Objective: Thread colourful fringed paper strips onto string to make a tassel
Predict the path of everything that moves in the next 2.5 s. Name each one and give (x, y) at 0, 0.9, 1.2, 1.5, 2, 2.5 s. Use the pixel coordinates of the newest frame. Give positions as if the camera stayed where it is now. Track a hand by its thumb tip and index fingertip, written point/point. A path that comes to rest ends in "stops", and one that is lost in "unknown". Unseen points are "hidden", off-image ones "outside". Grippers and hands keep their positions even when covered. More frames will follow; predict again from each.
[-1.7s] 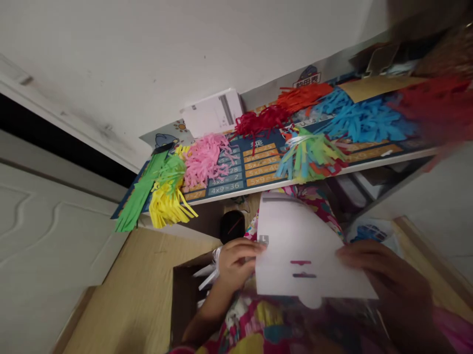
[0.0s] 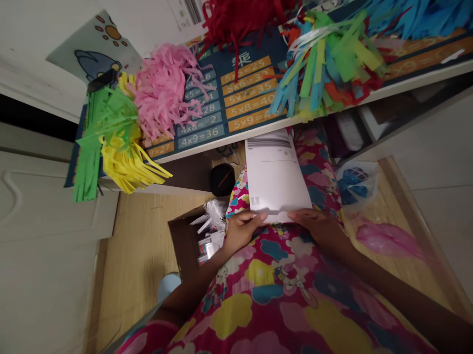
white die-cut cardboard sheet: (275, 179) (274, 178) (274, 177) (271, 173) (268, 174) (264, 179)
left hand: (268, 214)/(266, 223) (267, 215)/(261, 196) (267, 214)/(252, 192) (265, 208)/(251, 194) (270, 207)/(261, 202) (267, 207)/(261, 204)
right hand: (290, 212)/(287, 219) (281, 207)/(288, 214) (280, 203)/(287, 211) (279, 203)/(287, 206) (285, 199)/(293, 198) (283, 204)/(287, 204)

